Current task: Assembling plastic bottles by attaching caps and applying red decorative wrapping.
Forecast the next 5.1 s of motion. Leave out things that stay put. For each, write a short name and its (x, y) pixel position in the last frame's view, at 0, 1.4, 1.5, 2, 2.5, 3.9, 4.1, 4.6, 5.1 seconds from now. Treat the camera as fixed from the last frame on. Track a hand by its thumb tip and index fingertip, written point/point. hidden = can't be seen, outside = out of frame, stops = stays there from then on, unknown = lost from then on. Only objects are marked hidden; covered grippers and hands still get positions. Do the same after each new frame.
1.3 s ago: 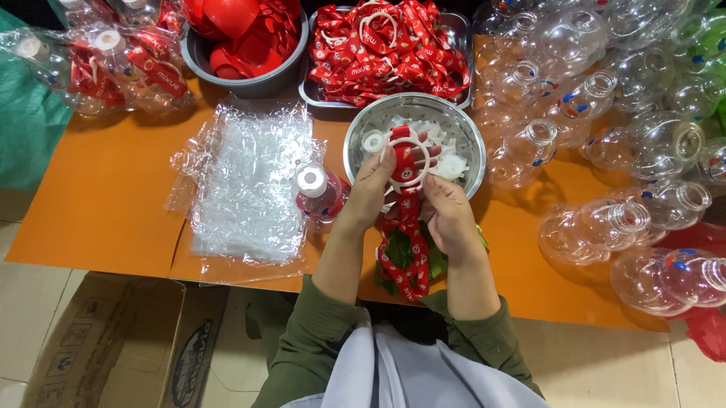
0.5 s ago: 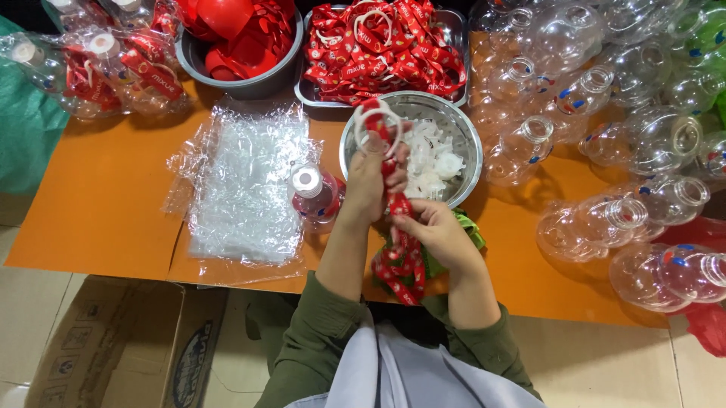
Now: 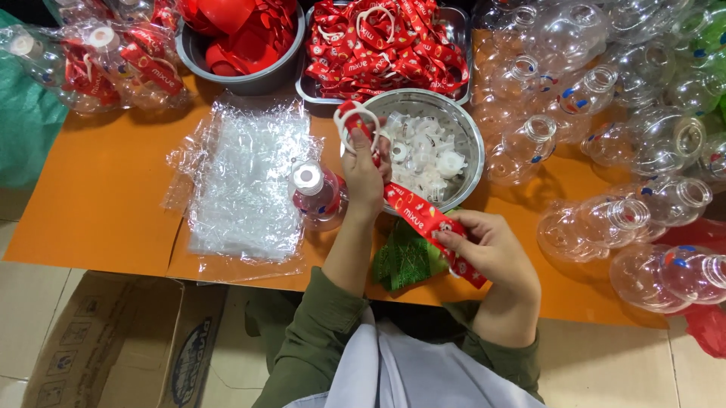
red lanyard with white rings: (408, 206) (404, 199) (403, 198) (401, 183) stops
left hand: (354, 129)/(384, 117) (321, 132)/(347, 110) (321, 130)/(348, 109) (321, 119)/(344, 101) (326, 123)/(344, 101) (331, 126)/(349, 106) (329, 127)/(348, 105) stops
right hand: (436, 238)/(432, 235) (469, 204)/(458, 216) (460, 212)/(454, 218) (499, 203)/(487, 196) (485, 210)/(499, 211) (473, 209)/(476, 203) (481, 202)/(485, 196) (471, 217)/(468, 209) (456, 214)/(461, 207)

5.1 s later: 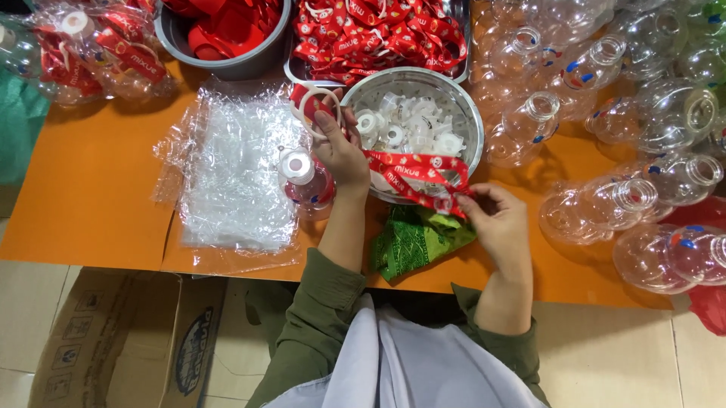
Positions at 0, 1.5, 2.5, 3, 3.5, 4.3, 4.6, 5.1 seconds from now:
red lanyard with white rings: (395, 172) (399, 172) (391, 171) (386, 151) (396, 164) (411, 180) (403, 196) (397, 188)
left hand: (317, 116)/(336, 91) (307, 119)/(330, 97) (304, 106)/(360, 108) (339, 102)/(394, 81) (333, 92)/(368, 90) (411, 171)/(437, 194) (390, 160)/(415, 164) (383, 156)/(411, 144)
right hand: (456, 200)/(461, 192) (495, 183)/(497, 181) (501, 188)/(512, 170) (386, 194)/(394, 163) (450, 232)/(453, 222) (418, 113)/(413, 112) (398, 155)/(394, 142) (419, 211)/(396, 190)

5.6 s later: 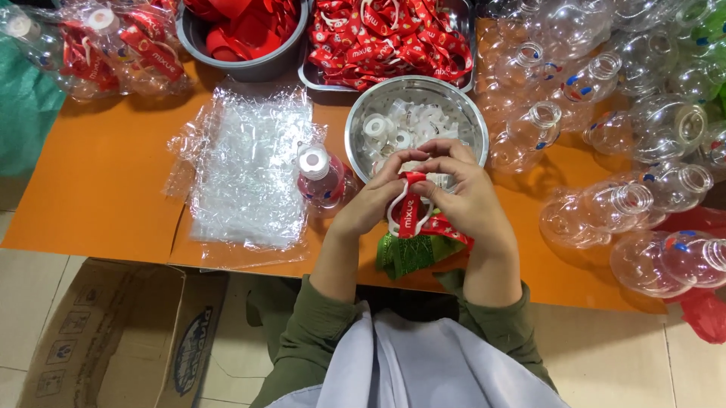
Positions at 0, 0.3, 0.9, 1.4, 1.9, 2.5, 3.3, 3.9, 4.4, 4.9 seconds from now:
red lanyard with white rings: (411, 209) (415, 165) (420, 169) (418, 161) (393, 194) (404, 193) (425, 169) (405, 202) (411, 214) (384, 221)
left hand: (403, 183)/(418, 150) (414, 182)/(431, 178) (416, 204)/(409, 164) (414, 178)/(425, 187) (374, 159)/(404, 146) (403, 168)/(427, 162) (422, 214)/(423, 186) (403, 183)/(417, 174) (409, 212)/(414, 186) (383, 240)/(376, 226)
right hand: (409, 186)/(412, 171) (445, 131)/(449, 122) (441, 105)/(443, 96) (430, 119)/(430, 109) (396, 209)/(396, 204) (409, 205)/(401, 199) (423, 161)/(432, 156) (411, 184)/(407, 186) (414, 209)/(414, 189) (384, 215)/(385, 201)

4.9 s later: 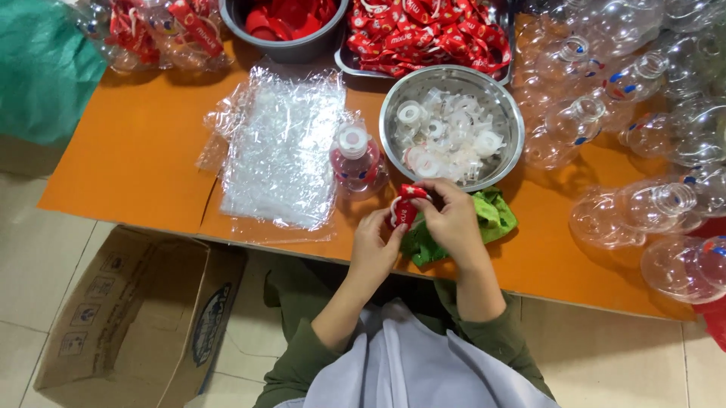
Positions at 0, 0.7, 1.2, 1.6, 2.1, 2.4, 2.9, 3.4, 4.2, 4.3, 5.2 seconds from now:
red lanyard with white rings: (406, 207) (396, 202) stops
clear plastic bag: hidden hidden hidden hidden (284, 133) (285, 137) (249, 143) (336, 171) (410, 231) (417, 229) (370, 147)
left hand: (406, 224)/(400, 210) (391, 225)/(382, 208) (375, 223)/(372, 216) (293, 185)/(257, 166) (282, 185)/(280, 175) (281, 185)/(279, 177) (270, 180)/(277, 191) (271, 176)/(271, 154) (374, 194)/(381, 183) (379, 193)/(387, 182) (345, 187)/(351, 178)
right hand: (410, 198)/(412, 184) (403, 194)/(413, 186) (386, 204)/(385, 196) (304, 181)/(296, 170) (289, 187)/(291, 157) (296, 180)/(296, 174) (282, 184)/(279, 181) (429, 188)/(426, 183) (479, 167)/(482, 161) (492, 142)/(491, 144) (450, 167)/(446, 167)

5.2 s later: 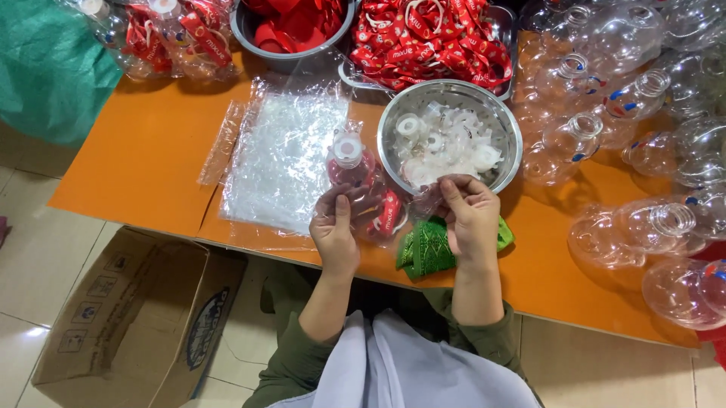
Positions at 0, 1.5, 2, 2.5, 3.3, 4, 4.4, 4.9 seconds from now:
clear plastic bag: (369, 159) (386, 219) (384, 222) (399, 228) (400, 236) (401, 236) (396, 242) (396, 242)
left hand: (342, 197)/(348, 189) (415, 194)/(426, 184) (421, 197)/(425, 188) (388, 186)/(396, 180) (392, 187)/(397, 181) (371, 180)/(376, 173) (368, 237)/(361, 213) (355, 222)/(345, 190)
right hand: (448, 181)/(445, 181) (420, 195)/(425, 180) (435, 184)/(426, 184) (430, 189)/(436, 175) (425, 193)/(430, 194) (443, 203)/(445, 206) (479, 192)/(481, 198) (480, 198)/(473, 191)

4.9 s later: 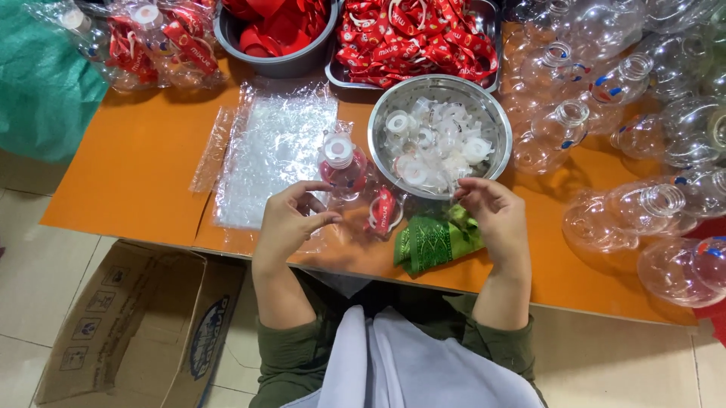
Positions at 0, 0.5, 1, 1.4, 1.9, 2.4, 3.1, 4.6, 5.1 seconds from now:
clear plastic bag: (386, 238) (382, 245) (366, 241) (272, 237) (170, 179) (289, 158) (285, 169) (338, 166) (339, 168)
clear bottle with red trim and white cap: (343, 169) (343, 169) (343, 169) (343, 169) (337, 169) (350, 187) (374, 188) (401, 233) (401, 235)
left hand: (343, 220)/(332, 188) (341, 221)/(336, 200) (364, 201)/(359, 179) (214, 194)/(206, 180) (108, 249)/(116, 241) (296, 191)/(299, 183) (303, 173)/(307, 168) (348, 198)/(337, 204) (352, 207)/(362, 195)
right hand: (466, 188)/(459, 182) (465, 190)/(462, 191) (423, 198)/(420, 195) (395, 176)/(394, 165) (339, 200)/(353, 134) (350, 220)/(347, 165) (374, 225)/(401, 168) (455, 211)/(406, 189) (453, 208)/(406, 186)

